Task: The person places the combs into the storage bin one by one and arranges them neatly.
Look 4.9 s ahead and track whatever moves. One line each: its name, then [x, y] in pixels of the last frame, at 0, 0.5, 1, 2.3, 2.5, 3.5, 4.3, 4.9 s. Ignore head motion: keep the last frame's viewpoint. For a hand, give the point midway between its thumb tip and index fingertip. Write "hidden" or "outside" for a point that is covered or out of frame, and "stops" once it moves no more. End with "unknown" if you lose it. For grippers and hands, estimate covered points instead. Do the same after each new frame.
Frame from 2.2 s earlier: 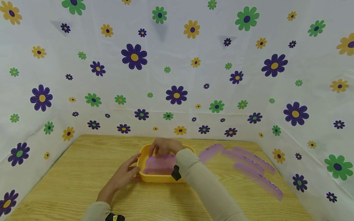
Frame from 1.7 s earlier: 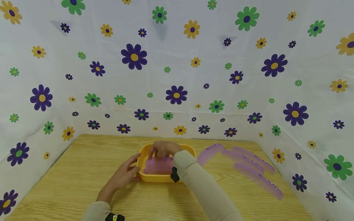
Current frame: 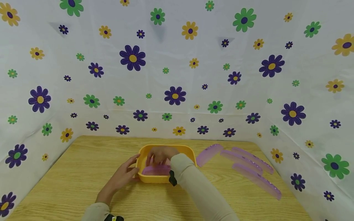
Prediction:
right hand: [154, 164] [152, 164] [156, 159] [195, 148] [198, 149] [207, 151] stops

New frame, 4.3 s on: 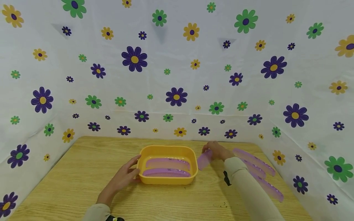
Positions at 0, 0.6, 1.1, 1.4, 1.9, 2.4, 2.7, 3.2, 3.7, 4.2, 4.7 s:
translucent purple comb: [207, 155] [207, 155] [210, 153] [211, 150] [214, 143] [211, 139] [206, 137] [195, 139] [185, 144] [177, 148] [173, 149]
right hand: [208, 154] [208, 153] [210, 150] [212, 147] [214, 139] [210, 134] [207, 132] [197, 134] [187, 139] [181, 141] [177, 145]

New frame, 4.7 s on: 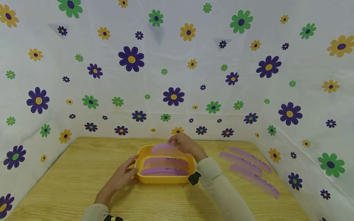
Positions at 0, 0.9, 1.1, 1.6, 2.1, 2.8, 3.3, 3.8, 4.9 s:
translucent purple comb: [170, 149] [167, 153] [167, 153] [166, 157] [165, 159] [166, 160] stops
right hand: [175, 144] [169, 146] [168, 147] [167, 149] [166, 151] [167, 154] [167, 154] [168, 154] [170, 152]

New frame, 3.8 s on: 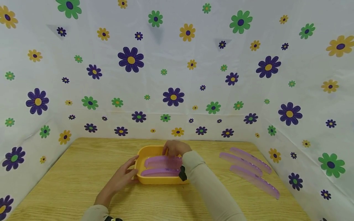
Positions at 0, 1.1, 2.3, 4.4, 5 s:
right hand: [168, 155] [170, 153] [220, 165] [249, 174] [247, 173]

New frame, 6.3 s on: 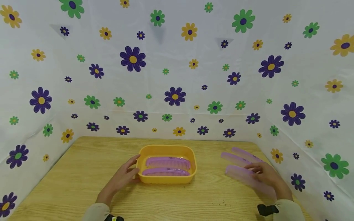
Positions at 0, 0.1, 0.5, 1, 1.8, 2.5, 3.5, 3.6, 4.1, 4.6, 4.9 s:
translucent purple comb: [251, 179] [251, 179] [247, 175] [240, 167] [224, 160] [210, 157] [191, 157] [189, 157] [181, 159] [177, 159] [174, 160]
right hand: [248, 169] [247, 168] [242, 166] [236, 159] [219, 152] [207, 149] [191, 150] [190, 150] [184, 152] [179, 152] [176, 152]

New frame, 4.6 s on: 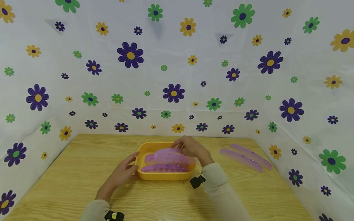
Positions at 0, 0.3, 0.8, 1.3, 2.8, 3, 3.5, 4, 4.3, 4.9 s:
translucent purple comb: [176, 156] [173, 156] [168, 158] [166, 160] [164, 166] stops
right hand: [178, 149] [175, 149] [171, 150] [168, 151] [165, 159] [166, 159] [166, 161] [166, 161] [166, 161] [171, 156]

